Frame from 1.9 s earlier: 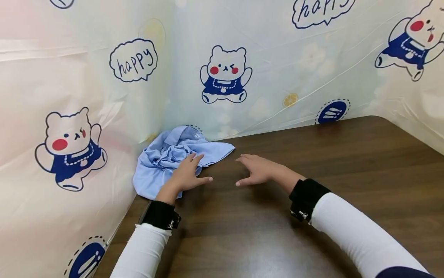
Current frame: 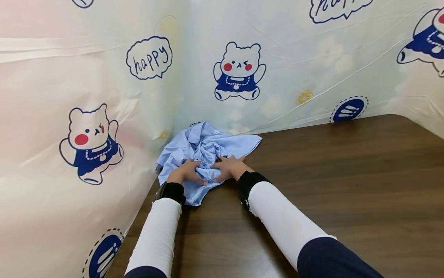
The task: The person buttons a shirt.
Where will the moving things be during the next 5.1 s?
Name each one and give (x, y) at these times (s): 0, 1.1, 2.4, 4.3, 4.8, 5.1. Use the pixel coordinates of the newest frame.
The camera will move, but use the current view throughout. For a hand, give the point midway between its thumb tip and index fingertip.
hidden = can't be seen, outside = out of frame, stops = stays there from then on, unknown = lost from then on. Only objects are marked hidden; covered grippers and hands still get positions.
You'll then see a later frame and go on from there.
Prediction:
light blue shirt: (205, 158) (228, 163) (282, 164) (281, 166) (278, 173) (277, 173)
left hand: (197, 172) (223, 178) (286, 177) (217, 167) (205, 165) (207, 166)
right hand: (205, 172) (234, 181) (297, 181) (331, 159) (335, 151) unknown

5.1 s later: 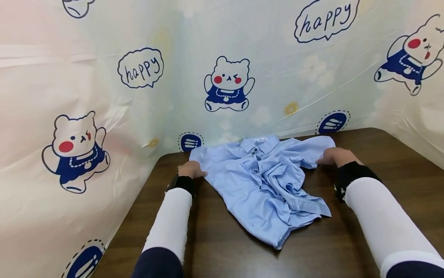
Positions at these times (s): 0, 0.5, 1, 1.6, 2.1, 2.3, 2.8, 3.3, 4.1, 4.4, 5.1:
light blue shirt: (264, 181) (265, 183) (266, 189) (266, 199) (267, 201) (267, 201) (268, 202) (269, 203) (267, 197) (266, 194) (259, 157)
left hand: (196, 174) (229, 196) (219, 204) (213, 195) (222, 198) (238, 201) (242, 209) (218, 193) (211, 181) (210, 177) (201, 149)

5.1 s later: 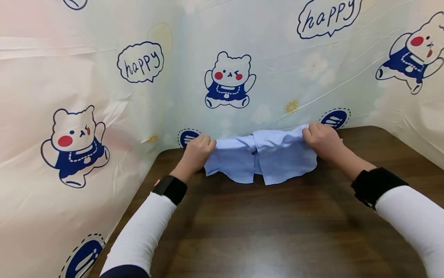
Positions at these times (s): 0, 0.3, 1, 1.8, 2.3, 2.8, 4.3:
light blue shirt: (259, 154) (264, 166) (265, 181) (266, 182) (266, 190) stops
left hand: (201, 146) (206, 185) (209, 212) (209, 181) (208, 188) (218, 165) (246, 161)
right hand: (305, 133) (311, 171) unknown

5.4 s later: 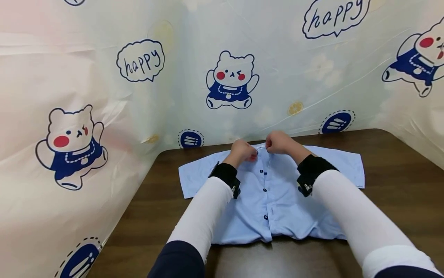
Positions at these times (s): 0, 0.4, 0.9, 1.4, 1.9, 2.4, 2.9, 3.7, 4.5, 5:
left hand: (250, 154) (254, 152) (256, 153) (254, 155) (254, 155) (254, 155) (252, 154) (252, 153) (245, 181) (245, 180)
right hand: (261, 150) (259, 148) (258, 150) (257, 150) (258, 153) (258, 153) (258, 155) (257, 154) (279, 174) (281, 176)

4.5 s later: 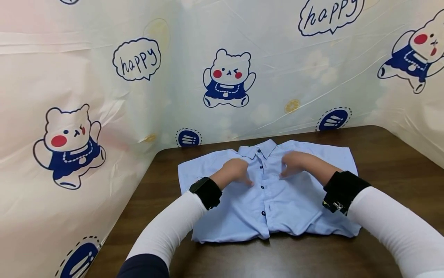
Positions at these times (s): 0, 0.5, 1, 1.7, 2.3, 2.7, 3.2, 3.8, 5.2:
light blue shirt: (266, 190) (262, 184) (261, 180) stops
left hand: (243, 179) (243, 178) (242, 170) (249, 164) (252, 160) (252, 160) (251, 154) (251, 156) (240, 182)
right hand: (276, 172) (278, 174) (265, 158) (256, 158) (259, 158) (257, 158) (257, 159) (257, 158) (274, 183)

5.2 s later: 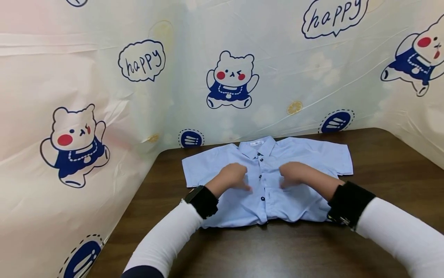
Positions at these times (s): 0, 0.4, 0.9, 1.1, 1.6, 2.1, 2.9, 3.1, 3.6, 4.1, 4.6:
left hand: (242, 183) (239, 197) (238, 191) (238, 191) (244, 172) (251, 172) (254, 169) (255, 169) (255, 166) (255, 168) (254, 170)
right hand: (276, 184) (282, 190) (279, 184) (279, 184) (259, 177) (263, 171) (258, 167) (259, 167) (258, 171) stops

